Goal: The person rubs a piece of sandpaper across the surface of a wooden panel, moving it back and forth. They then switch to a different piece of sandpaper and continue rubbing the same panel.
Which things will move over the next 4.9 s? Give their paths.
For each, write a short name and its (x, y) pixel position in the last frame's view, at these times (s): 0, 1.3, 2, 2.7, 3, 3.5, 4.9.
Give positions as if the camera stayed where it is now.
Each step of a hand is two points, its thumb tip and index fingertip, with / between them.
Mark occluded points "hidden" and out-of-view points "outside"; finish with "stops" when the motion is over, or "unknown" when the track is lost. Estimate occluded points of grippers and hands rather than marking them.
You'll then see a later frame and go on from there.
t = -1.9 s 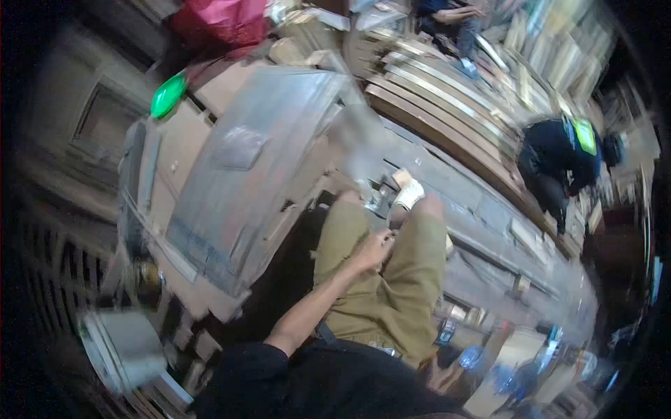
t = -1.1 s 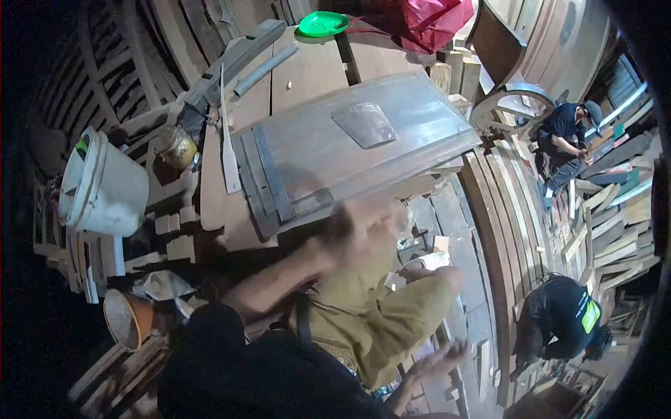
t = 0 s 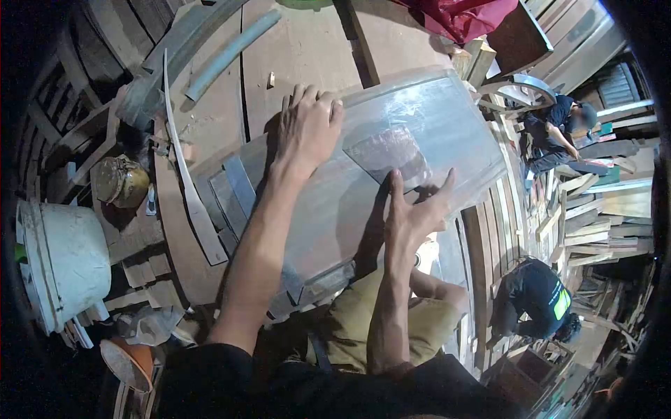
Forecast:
yellow-backed sandpaper sheet with pink edge: (389, 158) (429, 157) (384, 202) (426, 173) (398, 187) (409, 183) (382, 221)
left hand: (338, 103)/(331, 99) (360, 85)/(351, 87) (368, 86)/(353, 84) (365, 86)/(353, 86) (366, 85)/(356, 86) (344, 58)/(348, 69) (349, 64)/(352, 79)
right hand: (400, 175)/(456, 176) (436, 182)/(428, 155) (431, 208)/(421, 181) (434, 204)/(429, 180) (431, 198)/(428, 170) (415, 208)/(406, 183) (426, 226)/(421, 197)

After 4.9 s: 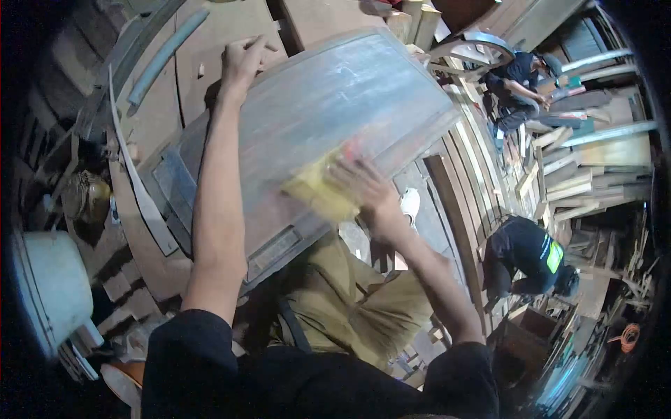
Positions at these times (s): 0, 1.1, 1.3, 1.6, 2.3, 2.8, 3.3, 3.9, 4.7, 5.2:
yellow-backed sandpaper sheet with pink edge: (325, 184) (422, 144) (374, 175) (382, 135) (399, 109) (428, 96) (399, 53) (356, 46) (365, 33) (353, 75)
left hand: (266, 37)/(273, 51) (268, 38)/(274, 52) (266, 37)/(273, 52) (265, 38)/(271, 52) (263, 38)/(269, 52) (266, 38)/(273, 51) (270, 38)/(279, 51) (261, 34)/(270, 47) (233, 37)/(247, 46) (238, 38)/(254, 50)
right hand: (369, 180)/(354, 148) (408, 179)/(402, 157) (401, 182)/(391, 156) (382, 167)/(374, 137) (389, 144)/(385, 116) (425, 124)/(419, 97) (409, 73)/(408, 63) (361, 69)/(351, 48) (349, 61)/(344, 40) (350, 108)/(338, 89)

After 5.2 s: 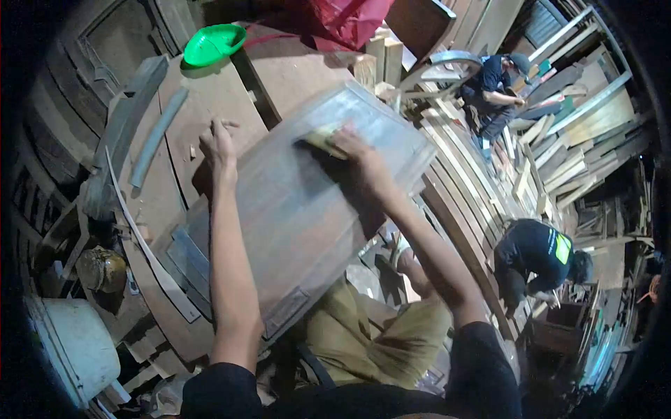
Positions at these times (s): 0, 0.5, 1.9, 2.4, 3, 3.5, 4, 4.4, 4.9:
yellow-backed sandpaper sheet with pink edge: (327, 141) (324, 203) (365, 177) (351, 187) (347, 178) (353, 170) (337, 186) (387, 150) (385, 151)
right hand: (330, 173)/(317, 157) (351, 201)/(337, 183) (345, 193)/(362, 171) (341, 215)/(357, 187) (349, 211)/(344, 177) (383, 179)/(369, 159) (368, 197)/(353, 175) (386, 176)/(382, 148) (383, 179)/(383, 149)

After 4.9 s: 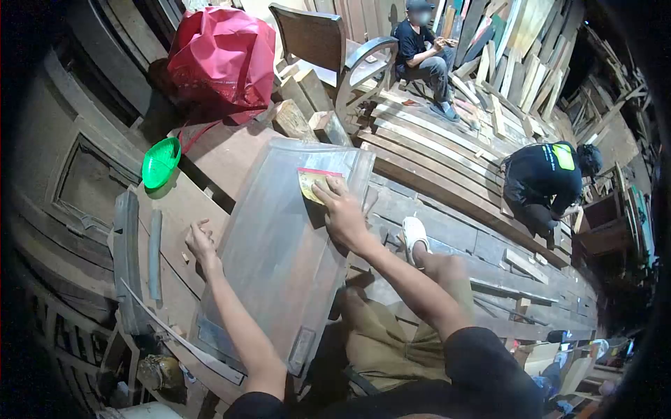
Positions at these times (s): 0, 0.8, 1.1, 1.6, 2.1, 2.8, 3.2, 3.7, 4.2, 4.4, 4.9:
yellow-backed sandpaper sheet with pink edge: (319, 186) (320, 187) (321, 188) (322, 187) (321, 187) (320, 186) (320, 186) (320, 186) (328, 166) (317, 169) (302, 208)
right hand: (330, 209)/(316, 186) (330, 212)/(317, 186) (330, 210)/(318, 186) (330, 211)/(319, 186) (331, 211)/(317, 186) (332, 209)/(316, 185) (331, 210)/(316, 186) (332, 209)/(316, 186) (333, 195)/(312, 183) (325, 206)/(304, 195) (323, 221)/(305, 211)

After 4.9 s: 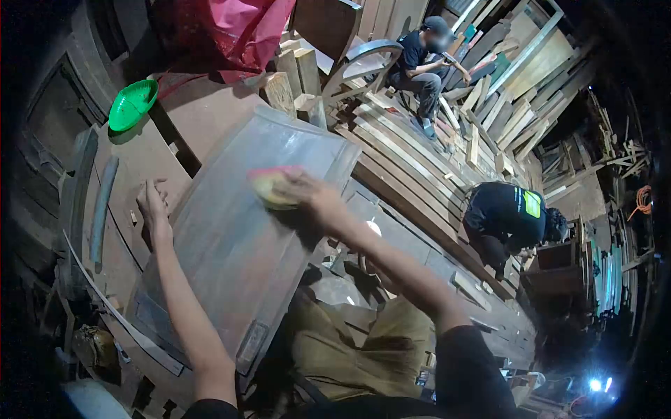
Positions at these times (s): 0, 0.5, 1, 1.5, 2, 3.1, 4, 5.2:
yellow-backed sandpaper sheet with pink edge: (277, 188) (257, 231) (252, 237) (273, 179) (305, 156) (291, 178) (290, 176) (250, 236)
right hand: (298, 207)/(280, 191) (293, 224)/(268, 211) (282, 250)/(260, 232) (284, 212)/(272, 196) (305, 201)/(293, 181) (295, 234)/(272, 225) (299, 218)/(282, 203) (290, 208)/(269, 202)

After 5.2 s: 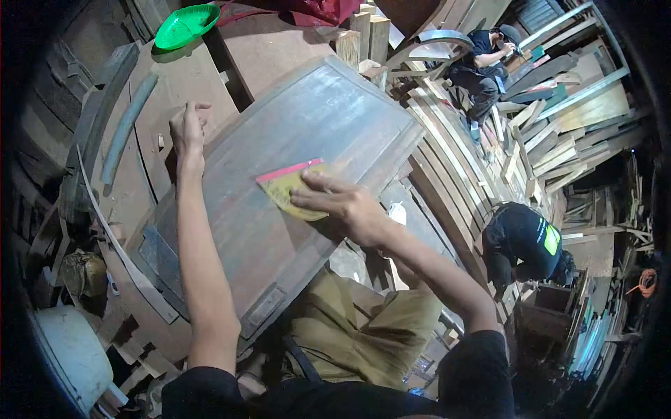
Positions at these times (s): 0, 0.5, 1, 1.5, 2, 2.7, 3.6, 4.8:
yellow-backed sandpaper sheet with pink edge: (295, 190) (305, 167) (319, 157) (313, 167) (275, 229) (375, 172) (350, 138) (359, 132)
right hand: (347, 171)/(326, 158) (328, 193)/(310, 178) (343, 176)/(323, 157) (341, 195)/(325, 170) (308, 250)/(285, 228) (375, 217)/(365, 189) (335, 201)/(323, 175) (363, 171)/(348, 151)

